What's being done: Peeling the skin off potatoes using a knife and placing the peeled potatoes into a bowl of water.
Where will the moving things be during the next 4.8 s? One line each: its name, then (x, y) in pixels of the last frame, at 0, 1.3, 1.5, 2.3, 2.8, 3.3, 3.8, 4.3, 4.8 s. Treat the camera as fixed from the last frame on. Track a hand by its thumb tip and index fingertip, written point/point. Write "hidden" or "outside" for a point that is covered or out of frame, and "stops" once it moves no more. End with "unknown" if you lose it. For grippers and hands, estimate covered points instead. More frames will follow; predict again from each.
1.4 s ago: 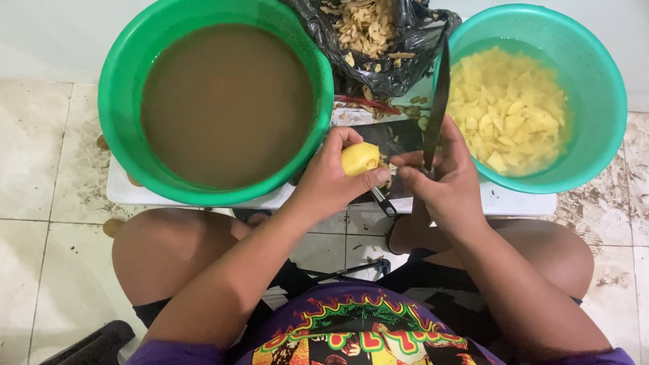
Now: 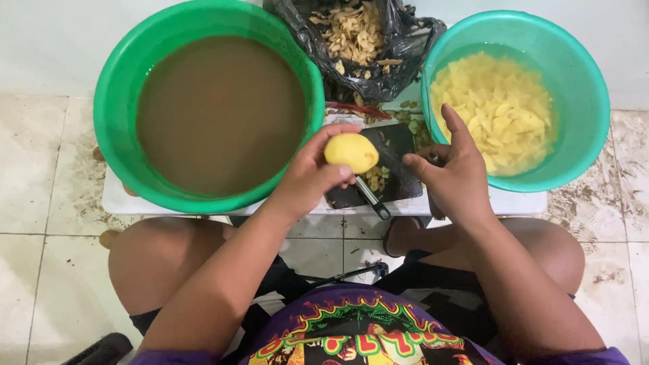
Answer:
peeled yellow potato: (351, 152) (324, 130) (324, 128) (327, 131) (328, 134) (329, 138) (326, 139) (328, 146) (326, 140)
large knife with dark handle: (434, 157) (384, 171) (382, 173) (382, 176) (381, 174) (378, 179) stops
left hand: (349, 171)/(353, 130) (344, 178)/(316, 93) (343, 182)/(316, 93) (342, 185)/(327, 99) (342, 185)/(327, 105) (339, 195)/(332, 106) (336, 202)/(329, 104) (337, 195)/(340, 117) (338, 197)/(333, 109)
right hand: (408, 160)/(452, 107) (402, 186)/(394, 166) (402, 190)/(394, 167) (404, 192)/(396, 170) (404, 191)/(397, 168) (402, 195)/(395, 176) stops

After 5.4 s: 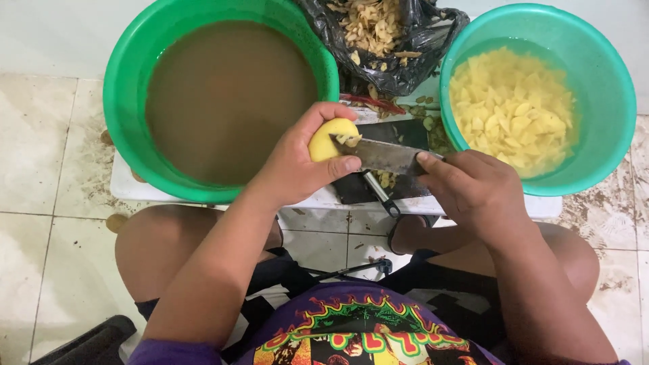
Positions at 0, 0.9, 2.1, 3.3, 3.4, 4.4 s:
peeled yellow potato: (333, 139) (307, 115) (353, 141) (350, 147) (349, 149) (364, 155)
large knife with dark handle: (403, 160) (419, 128) (425, 139) (417, 133) (416, 133) (417, 162)
left hand: (358, 161)/(349, 109) (354, 134)/(307, 85) (355, 174)/(350, 117) (348, 171)/(351, 126) (347, 172)/(353, 126) (390, 188)/(368, 121)
right hand: (426, 175)/(420, 157) (444, 149)/(443, 132) (424, 167)/(427, 132) (423, 168)/(425, 133) (421, 169)/(422, 135) (396, 191)/(419, 127)

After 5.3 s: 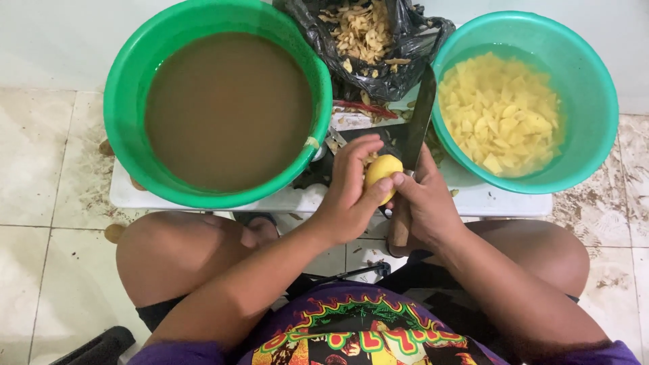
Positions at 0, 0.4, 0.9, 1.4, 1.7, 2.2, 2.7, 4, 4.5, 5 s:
peeled yellow potato: (383, 176) (405, 166) (404, 165) (385, 174) (351, 152) (315, 122) (314, 120) (324, 133) stops
large knife with dark handle: (415, 142) (444, 129) (441, 131) (415, 140) (424, 138) (374, 165) (372, 169) (397, 157) (408, 158) (418, 168)
left hand: (386, 181)/(381, 149) (378, 161)/(384, 156) (372, 163)/(386, 150) (396, 202)/(382, 151) (356, 164)/(351, 131) (297, 118)/(312, 100) (293, 115)/(308, 96) (313, 139)/(322, 102) (350, 146)/(327, 124) (353, 139)/(332, 127)
right hand: (391, 174)/(400, 136) (415, 163)/(424, 127) (419, 157)/(420, 126) (409, 167)/(406, 132) (429, 156)/(428, 129) (393, 186)/(387, 164) (391, 189)/(386, 169) (416, 182)/(417, 156) (433, 178)/(431, 159) (456, 193)/(451, 169)

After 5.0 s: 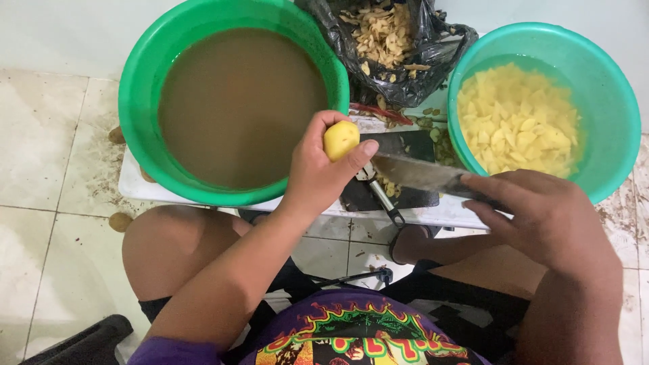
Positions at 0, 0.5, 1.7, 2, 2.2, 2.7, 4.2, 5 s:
peeled yellow potato: (342, 141) (349, 139) (349, 144) (344, 142) (344, 143) (342, 151) (371, 165) (357, 145)
large knife with dark handle: (434, 177) (439, 151) (419, 172) (416, 169) (415, 170) (419, 162) (441, 143) (432, 170)
left hand: (373, 145)/(350, 130) (347, 141)/(360, 114) (350, 155)/(360, 125) (342, 149)/(340, 123) (370, 172)/(341, 124) (373, 161)/(344, 130) (370, 176)/(379, 142) (376, 163)/(368, 115)
right hand: (472, 205)/(469, 181) (463, 186)/(459, 168) (445, 198)/(439, 177) (439, 191)/(436, 172) (437, 192)/(435, 173) (434, 181)/(437, 166) (463, 173)/(465, 153) (461, 190)/(457, 171)

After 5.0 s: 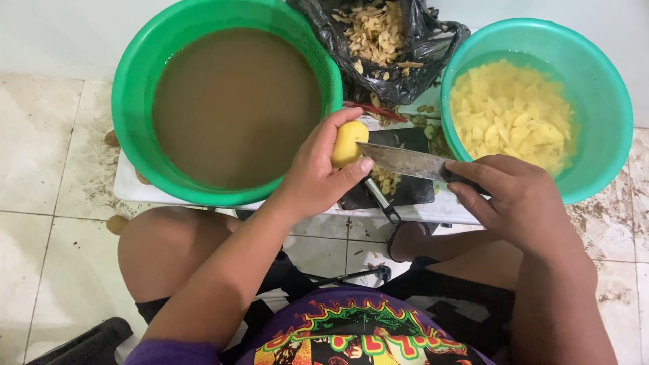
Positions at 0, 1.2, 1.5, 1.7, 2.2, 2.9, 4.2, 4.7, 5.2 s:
peeled yellow potato: (350, 143) (349, 147) (371, 169) (384, 185) (385, 191) (383, 194) (387, 192) (384, 193) (384, 198)
large knife with dark handle: (426, 166) (425, 177) (445, 151) (423, 168) (414, 173) (408, 177) (421, 171) (411, 173) (406, 178)
left hand: (368, 160)/(360, 113) (364, 175)/(360, 125) (375, 191)/(379, 154) (390, 204)/(393, 166) (388, 211)/(393, 173) (391, 212)/(391, 179) (390, 209)/(393, 174) (386, 211)/(388, 177) (384, 214)/(385, 181)
right hand: (454, 186)/(450, 167) (447, 203)/(447, 174) (452, 175)/(448, 180) (404, 204)/(425, 188) (391, 211)/(422, 190) (388, 206)/(410, 176) (390, 206)/(425, 176) (386, 206)/(415, 182) (389, 208)/(408, 182)

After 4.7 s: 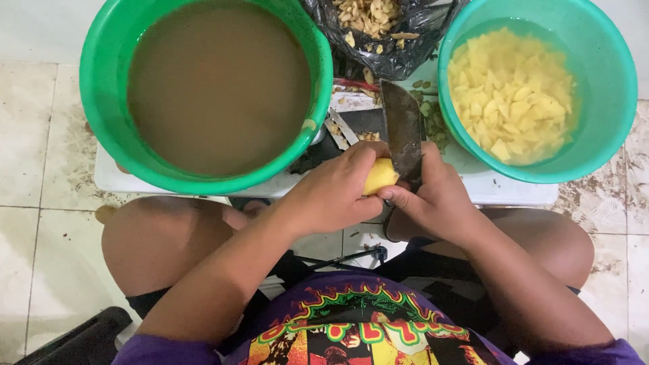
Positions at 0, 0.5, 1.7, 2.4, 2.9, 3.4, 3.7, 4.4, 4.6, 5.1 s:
peeled yellow potato: (378, 176) (378, 181) (373, 159) (331, 111) (307, 121) (284, 131) (281, 104) (276, 90) (268, 69) (291, 87)
large knife with dark handle: (407, 154) (402, 159) (444, 115) (456, 104) (450, 110) (445, 112) (446, 114) (437, 122) (436, 117) (431, 113)
left hand: (381, 195)/(382, 159) (379, 198)/(380, 163) (379, 180)/(380, 135) (342, 119)/(338, 95) (279, 122)/(270, 117) (294, 107)/(312, 113) (277, 94)/(298, 83) (286, 106)/(274, 71) (257, 68)/(265, 31) (297, 99)/(290, 56)
right hand: (381, 189)/(411, 163) (384, 191)/(404, 163) (419, 145)/(424, 138) (435, 143)/(450, 117) (429, 146)/(446, 114) (427, 147)/(445, 115) (430, 146)/(450, 113) (422, 148)/(443, 111) (423, 145)/(445, 110) (428, 151)/(441, 123)

